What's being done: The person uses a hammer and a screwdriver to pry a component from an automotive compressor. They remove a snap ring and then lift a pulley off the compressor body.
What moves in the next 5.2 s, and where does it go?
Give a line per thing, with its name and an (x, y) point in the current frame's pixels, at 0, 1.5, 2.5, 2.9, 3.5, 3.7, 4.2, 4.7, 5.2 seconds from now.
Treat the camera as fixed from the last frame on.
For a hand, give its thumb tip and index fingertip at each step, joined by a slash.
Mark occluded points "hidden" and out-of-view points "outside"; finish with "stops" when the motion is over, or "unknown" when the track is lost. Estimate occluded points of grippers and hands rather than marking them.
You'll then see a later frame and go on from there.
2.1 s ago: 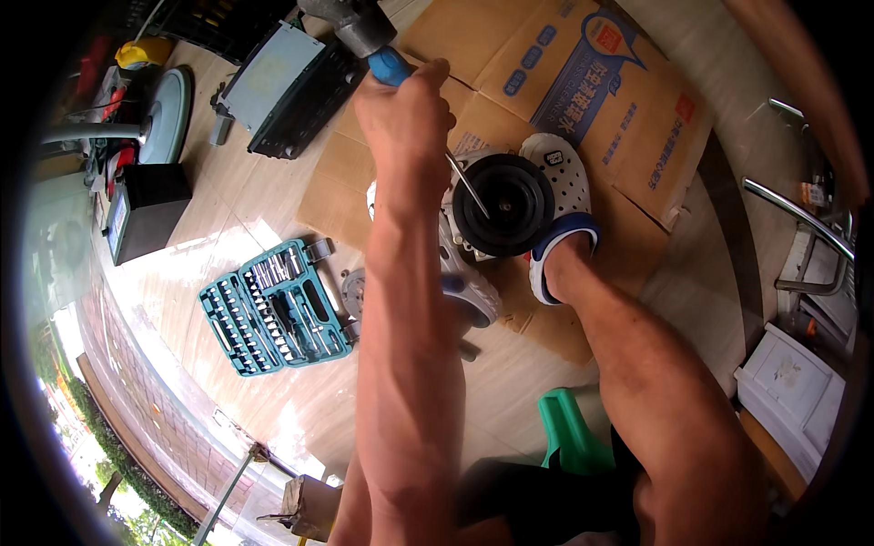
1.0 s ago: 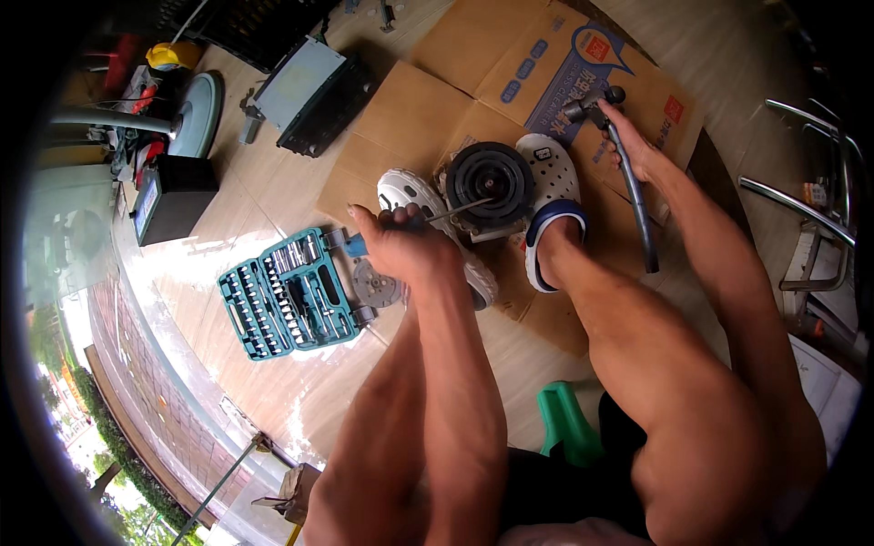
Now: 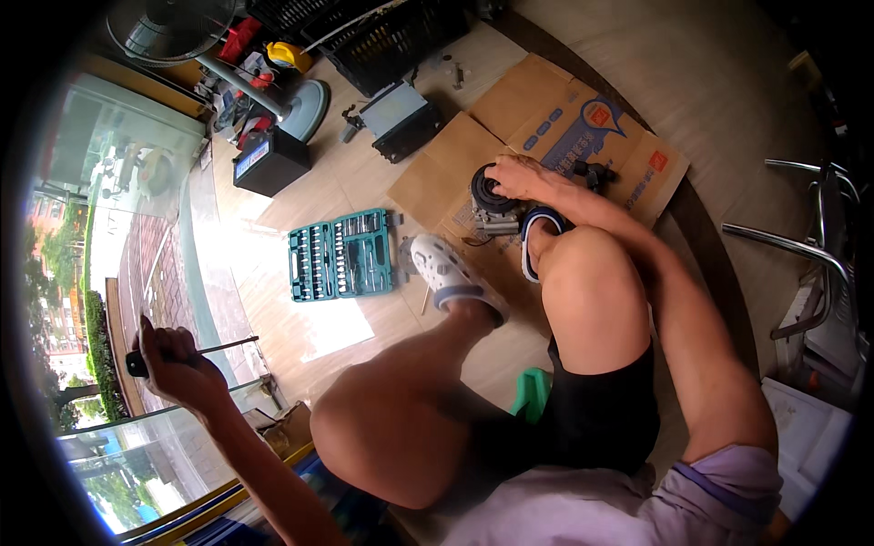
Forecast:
blue-handled screwdriver: (184, 355) (448, 264) (505, 262) (516, 256) (527, 266) stops
metal snap ring: hidden hidden (459, 170) (423, 209) stops
compressor with black pulley: (497, 199) (497, 199) (497, 199) (497, 199) (499, 190) (498, 189) (500, 191) (472, 196) (466, 196)
left hand: (143, 323)/(155, 332) (468, 271)/(460, 275) (519, 262)/(513, 262) (525, 257)/(521, 246) (479, 240)/(468, 234) (480, 197)/(471, 192) (484, 195)/(481, 189) (446, 196)/(462, 201) (440, 197)/(458, 202)
right hand: (496, 191)/(492, 177) (503, 184)/(511, 179) (460, 164)/(466, 162) (452, 175)/(457, 171) (501, 212)/(519, 165) (498, 209)/(512, 165) (509, 184)/(512, 171) (483, 187)/(486, 171) (478, 188)/(483, 172)

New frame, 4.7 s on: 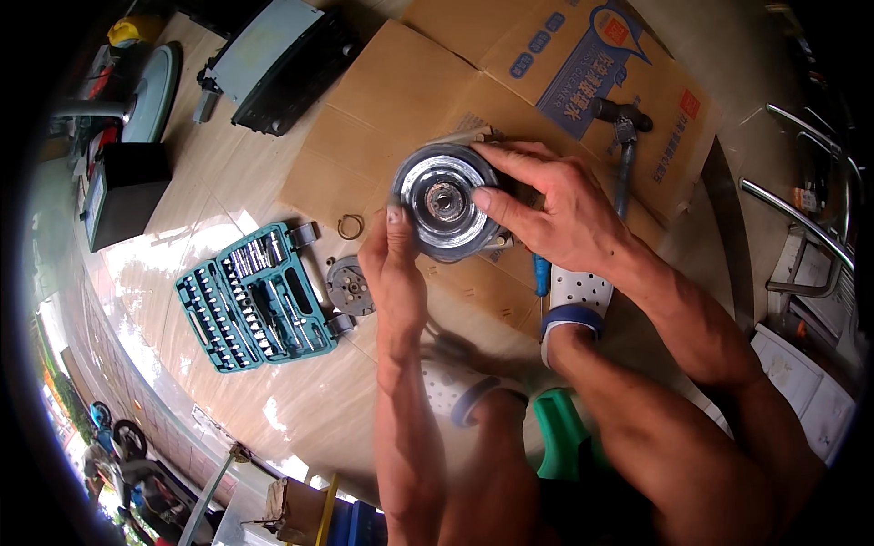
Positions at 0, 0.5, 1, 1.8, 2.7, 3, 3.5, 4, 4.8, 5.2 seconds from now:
compressor with black pulley: (448, 201) (435, 202) (442, 200) (449, 198) (500, 185) stops
small metal nut: (330, 261) (330, 261) (330, 261) (330, 261) (330, 261) (330, 261) (318, 268) (324, 248) (506, 297) (525, 237)
left hand: (392, 207)/(421, 200) (380, 212)/(412, 205) (488, 242)/(383, 180) (453, 210)/(433, 193) (352, 326)/(341, 316) (345, 300)/(331, 292) (322, 263)/(318, 266) (329, 252)/(322, 247) (494, 291)/(514, 279) (481, 286)/(505, 263)
right hand: (486, 196)/(478, 149) (474, 202)/(471, 151) (501, 163)/(487, 150) (506, 165)/(494, 150) (554, 234)/(552, 225) (547, 226)/(542, 221) (540, 236)/(536, 234) (576, 216)/(566, 206) (529, 308)/(505, 282) (542, 247)/(526, 219)

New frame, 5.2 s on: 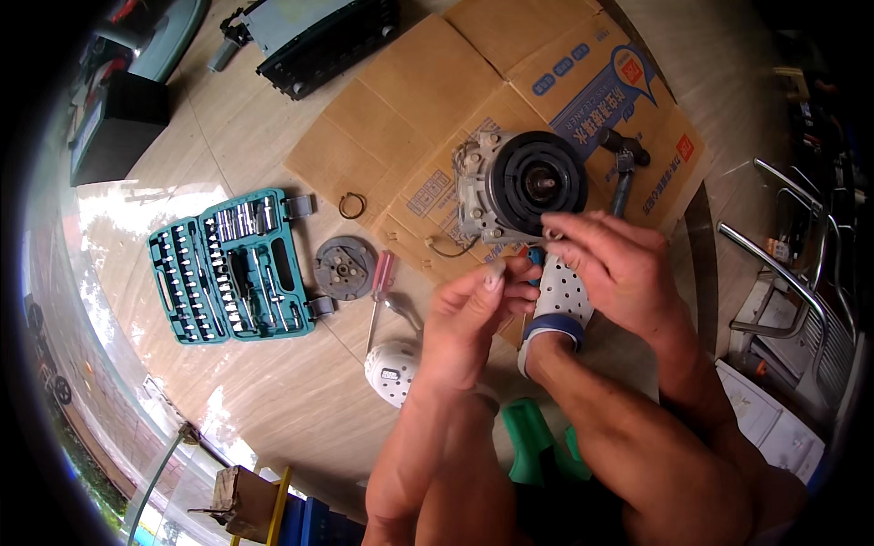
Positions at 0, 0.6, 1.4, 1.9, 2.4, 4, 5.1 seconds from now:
small metal nut: (552, 233) (547, 182) (543, 184) (541, 181) (542, 184) (550, 182) (549, 182)
left hand: (498, 276)/(520, 259) (531, 292)/(528, 274) (514, 263)/(480, 224) (518, 237)/(491, 193) (527, 228)/(477, 187) stops
right hand: (560, 247)/(553, 218) (556, 194)/(553, 168) (561, 193)/(552, 169) (564, 200)/(547, 173) (556, 198)/(549, 173) (543, 196)/(554, 171) (549, 195)/(549, 155)

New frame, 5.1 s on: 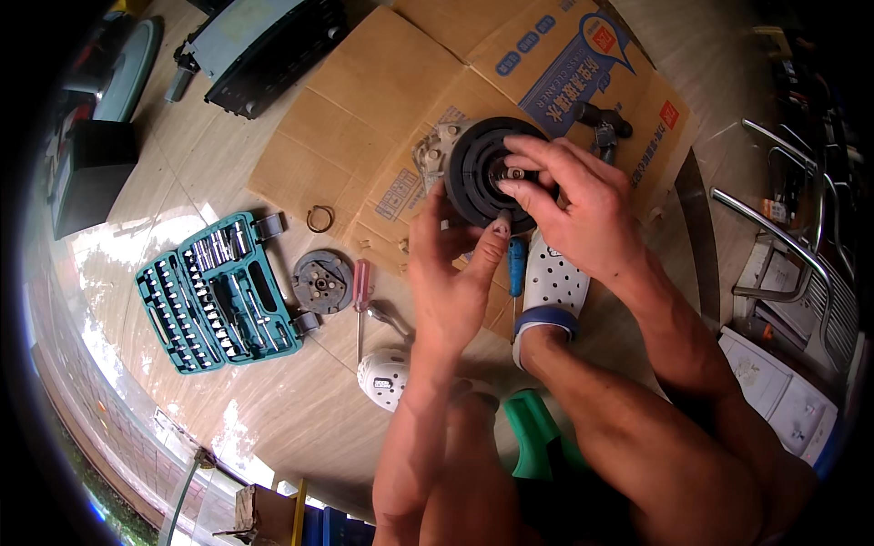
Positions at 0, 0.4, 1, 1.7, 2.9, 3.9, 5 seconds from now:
right hand: (516, 187)/(510, 144) (512, 185)/(511, 150) (515, 182)/(514, 148) (507, 181)/(513, 155) (508, 185)/(506, 145) (508, 186)/(519, 171) (514, 184)/(520, 171)

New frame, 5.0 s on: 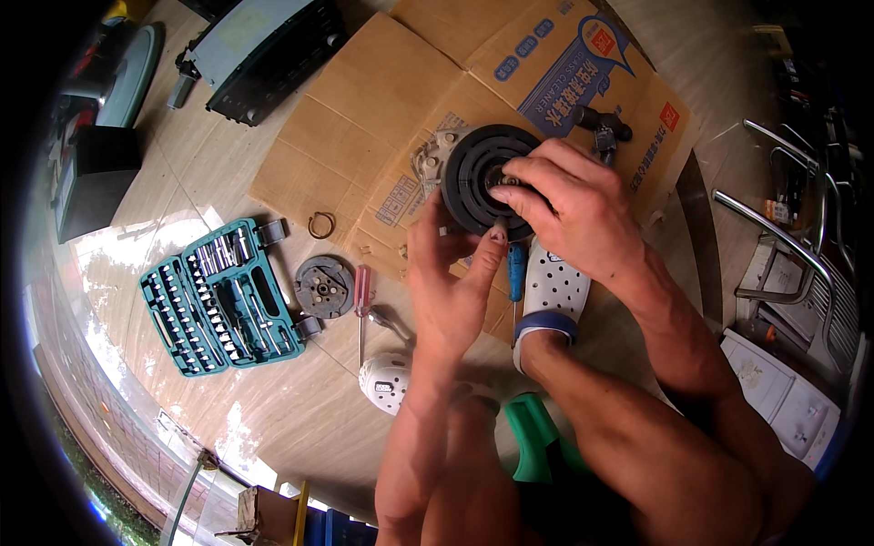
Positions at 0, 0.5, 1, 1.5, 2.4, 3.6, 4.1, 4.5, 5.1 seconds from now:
compressor with black pulley: (486, 180) (486, 181) (496, 183) (497, 183) (480, 270) (472, 335) (480, 321) (478, 314) (471, 291)
small metal nut: (508, 180) (504, 183) (509, 181) (506, 182) hidden hidden hidden (444, 322) (443, 310)
left hand: (499, 235)/(440, 196) (500, 235)/(440, 196) (527, 250)/(430, 158) (534, 248)/(457, 134) (329, 272)/(371, 213) (340, 324)/(367, 250) (365, 344)/(403, 246) (523, 422)/(373, 261) (517, 393)/(374, 236)
right hand: (511, 190)/(518, 178) (512, 196)/(506, 174) (572, 154)/(536, 134) (511, 232)/(504, 143) (622, 173)/(552, 153) (598, 359)/(523, 259) (594, 294)/(519, 259) (576, 233)/(521, 230) (556, 193)/(500, 202)

